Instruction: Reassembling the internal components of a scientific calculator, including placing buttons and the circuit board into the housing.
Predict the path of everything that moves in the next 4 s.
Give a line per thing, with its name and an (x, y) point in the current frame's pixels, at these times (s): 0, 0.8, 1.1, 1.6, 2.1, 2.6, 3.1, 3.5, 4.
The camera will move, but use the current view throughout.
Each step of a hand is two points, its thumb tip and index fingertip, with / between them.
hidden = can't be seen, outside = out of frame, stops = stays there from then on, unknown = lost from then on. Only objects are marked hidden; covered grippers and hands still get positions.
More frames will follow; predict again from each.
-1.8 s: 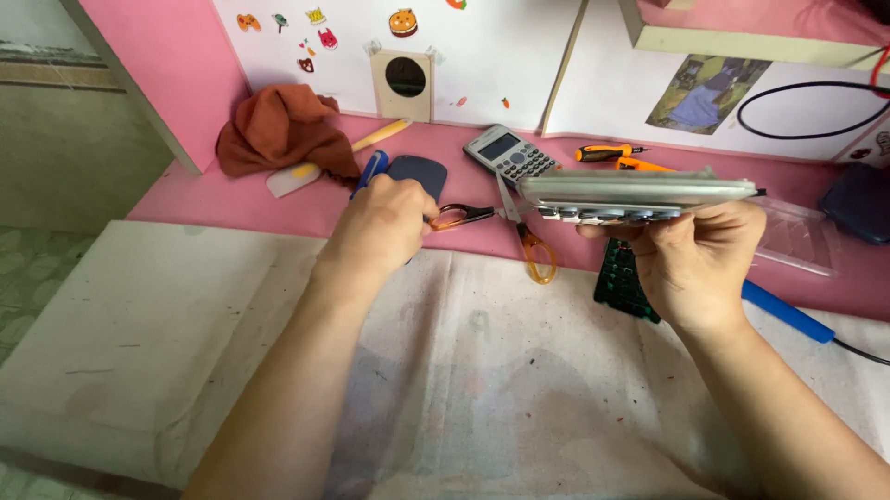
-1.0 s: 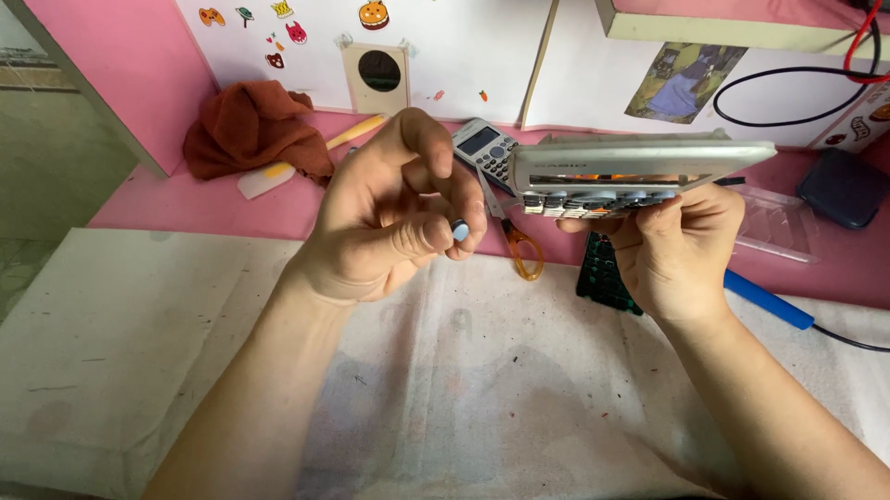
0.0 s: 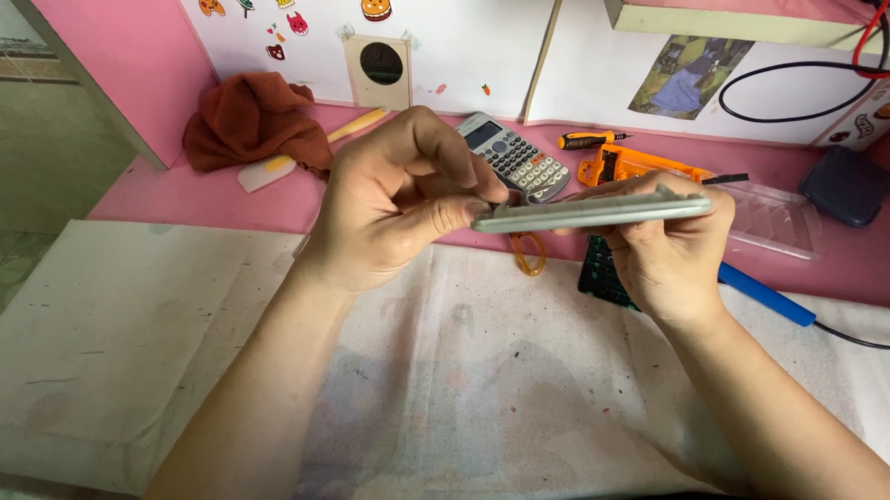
silver calculator front housing: (591, 212) (560, 217) (542, 225) (526, 207) (518, 199) (571, 258) (562, 254) (551, 303) (546, 317)
grey rubber keypad membrane: hidden hidden (547, 205) (555, 212) (564, 220) (574, 229) (569, 230) (576, 250) (582, 275)
left hand: (482, 206)/(461, 181) (486, 242)/(471, 185) (489, 229)/(471, 195) (487, 212)/(470, 185) (479, 188)/(470, 179) (487, 264)/(486, 223) (487, 243)/(481, 222) (498, 270)/(511, 270) (493, 281)/(490, 283)
right hand: (635, 216)/(611, 220) (623, 216)/(610, 218) (626, 217)/(600, 210) (616, 209)/(604, 204) (618, 208)/(603, 201) (654, 236)/(610, 215) (647, 236)/(604, 220) (649, 305)/(636, 230) (636, 350)/(587, 224)

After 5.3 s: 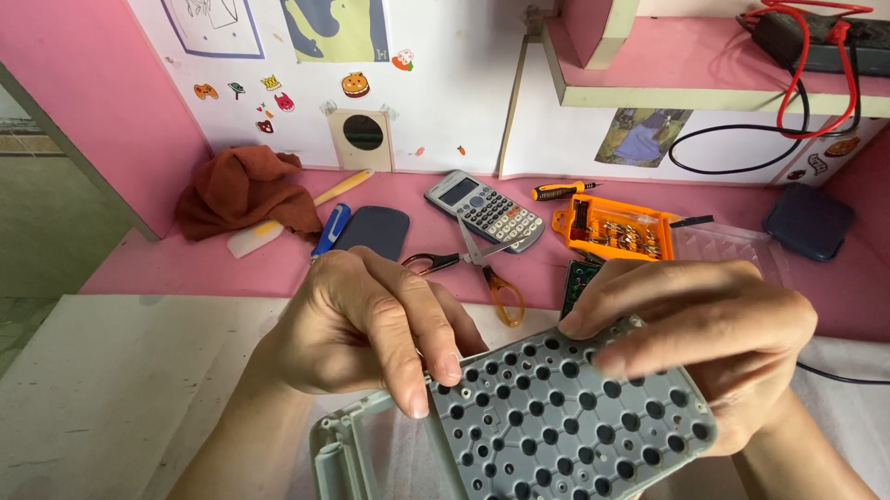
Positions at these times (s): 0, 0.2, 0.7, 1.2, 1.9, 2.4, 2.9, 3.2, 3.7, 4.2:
silver calculator front housing: (515, 431) (510, 430) (519, 425) (520, 433) (502, 361) (503, 264) (502, 244) (481, 231) (457, 204) (507, 352)
grey rubber keypad membrane: (567, 417) (560, 416) (569, 410) (573, 420) (557, 338) hidden hidden hidden hidden (574, 327)
left hand: (425, 387)/(416, 397) (435, 383)/(419, 395) (450, 358)/(427, 374) (441, 360)/(423, 377) (439, 324)/(429, 309) (457, 280)/(435, 271) (455, 266)/(435, 263) (440, 264)/(415, 252) (416, 249)/(392, 233) (447, 304)/(430, 294)
right hand: (649, 442)/(605, 363) (638, 409)/(591, 358) (632, 378)/(594, 348) (628, 367)/(605, 345) (573, 336)/(562, 283) (547, 294)/(567, 251) (543, 299)/(567, 268) (545, 301)/(570, 260) (570, 300)/(592, 211) (800, 263)/(613, 208)

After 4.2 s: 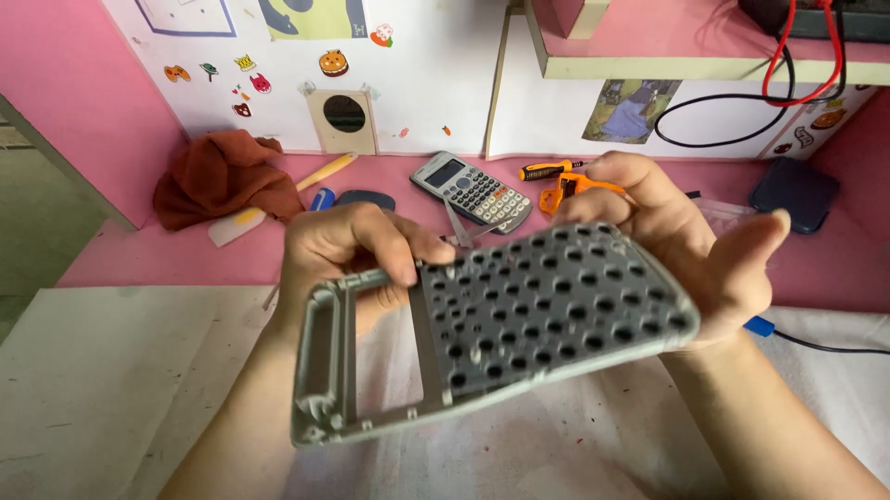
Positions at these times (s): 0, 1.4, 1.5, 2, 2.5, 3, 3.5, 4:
silver calculator front housing: (487, 331) (414, 372) (415, 377) (423, 372) (424, 369) (425, 377) (427, 382) (427, 384)
grey rubber keypad membrane: (553, 303) (422, 395) (422, 399) (438, 392) (435, 389) (386, 371) (385, 378) (394, 350)
left hand: (425, 283)/(408, 274) (421, 289)/(426, 286) (423, 286)/(426, 287) (425, 284)/(428, 285) (425, 280)/(424, 279) (442, 296)/(419, 280) (441, 300)/(422, 280) (405, 284)/(424, 286)
right hand: (777, 228)/(591, 179) (496, 380)/(495, 367) (503, 398)/(479, 373) (498, 416)/(478, 387) (499, 379)/(489, 374) (515, 373)/(510, 372) (514, 369)/(507, 371) (494, 360)/(492, 354)

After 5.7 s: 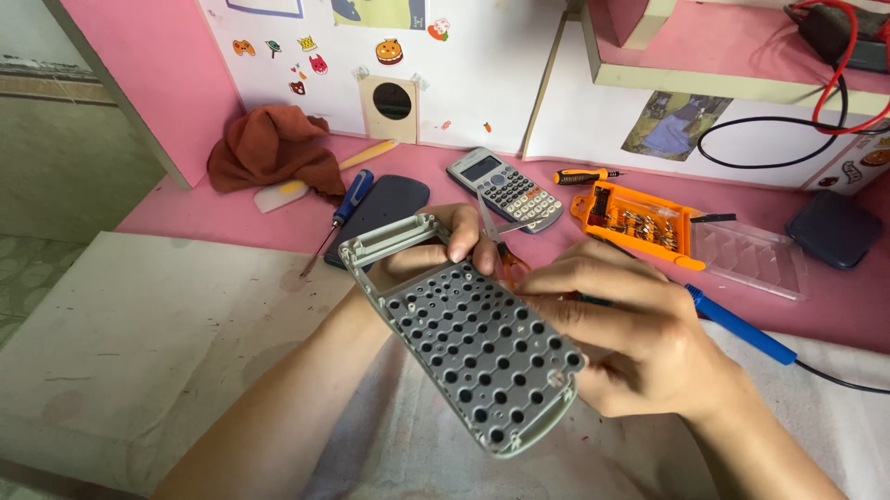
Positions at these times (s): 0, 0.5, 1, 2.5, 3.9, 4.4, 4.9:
silver calculator front housing: (462, 333) (471, 311) (499, 268) (560, 324) (567, 364) (568, 347) (560, 319)
grey rubber keypad membrane: (481, 347) (497, 324) (522, 262) (537, 301) (565, 332) (566, 316) (552, 292)
left hand: (456, 257)/(457, 257) (466, 247)/(458, 248) (466, 229)/(468, 240) (515, 316)/(510, 305) (522, 364)/(542, 365) (522, 336)/(519, 340) (522, 326)/(527, 312)
right hand: (556, 343)/(518, 308) (590, 330)/(522, 308) (564, 277)/(534, 235) (568, 300)/(525, 279) (578, 351)/(517, 332) (581, 332)/(529, 312) (577, 312)/(532, 285)

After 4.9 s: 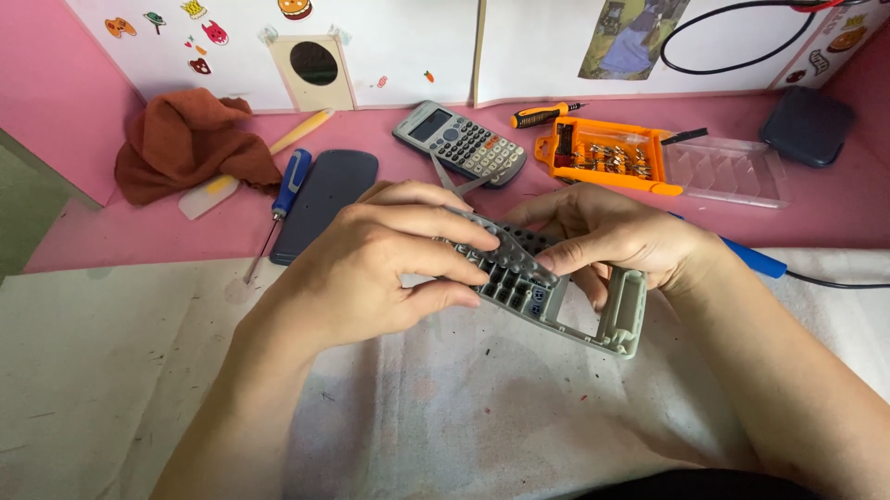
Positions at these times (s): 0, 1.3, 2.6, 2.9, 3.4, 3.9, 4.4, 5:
silver calculator front housing: (526, 281) (501, 255) (536, 264) (554, 287) (556, 301) (530, 235) (528, 234) (515, 233)
grey rubber keypad membrane: (512, 251) (479, 217) (512, 232) (524, 262) (542, 286) (500, 216) (486, 224) (479, 227)
left hand: (482, 298)/(484, 282) (444, 220)/(465, 211) (491, 286)/(472, 251) (503, 325)/(489, 252) (528, 313)/(528, 304) (488, 232)/(483, 240) (497, 322)/(489, 248) (490, 286)/(462, 256)
right hand: (543, 269)/(492, 245) (509, 252)/(479, 207) (543, 255)/(489, 217) (563, 281)/(497, 235) (561, 290)/(496, 243) (579, 348)/(526, 219) (585, 289)/(554, 261) (569, 299)/(544, 268)

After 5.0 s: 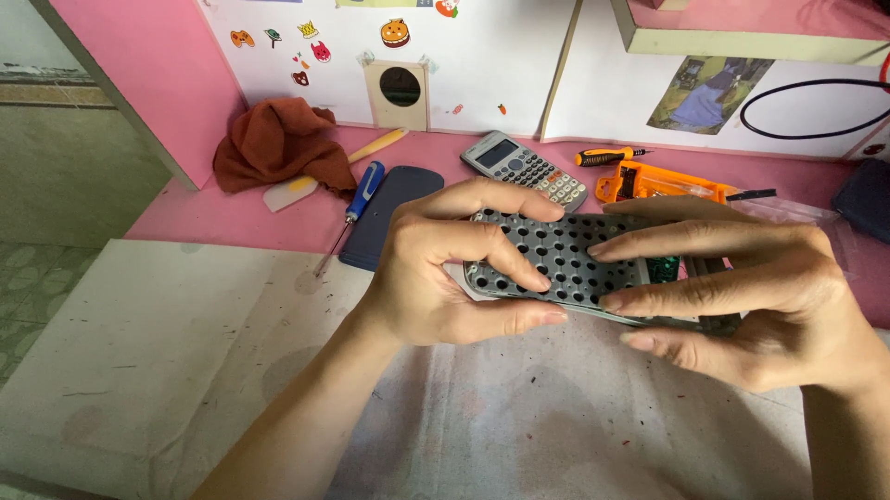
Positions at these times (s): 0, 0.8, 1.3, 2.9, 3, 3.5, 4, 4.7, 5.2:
silver calculator front housing: (591, 269) (597, 182) (709, 223) (822, 347) (836, 352) (860, 349) (735, 220) (662, 145) (754, 153)
grey rubber keypad membrane: (556, 258) (560, 188) (680, 233) (824, 399) (841, 402) (860, 407) (676, 245) hidden hidden
left hand: (562, 315)/(539, 284) (534, 248)/(507, 226) (522, 219)/(526, 181) outside (707, 50)/(717, 30) unknown
right hand: (636, 340)/(614, 306) (665, 264)/(627, 152) (751, 241)/(653, 161) outside/(694, 269) outside/(705, 285) outside/(743, 300) (705, 225)/(688, 204) (727, 168)/(677, 134) (837, 188)/(755, 171)

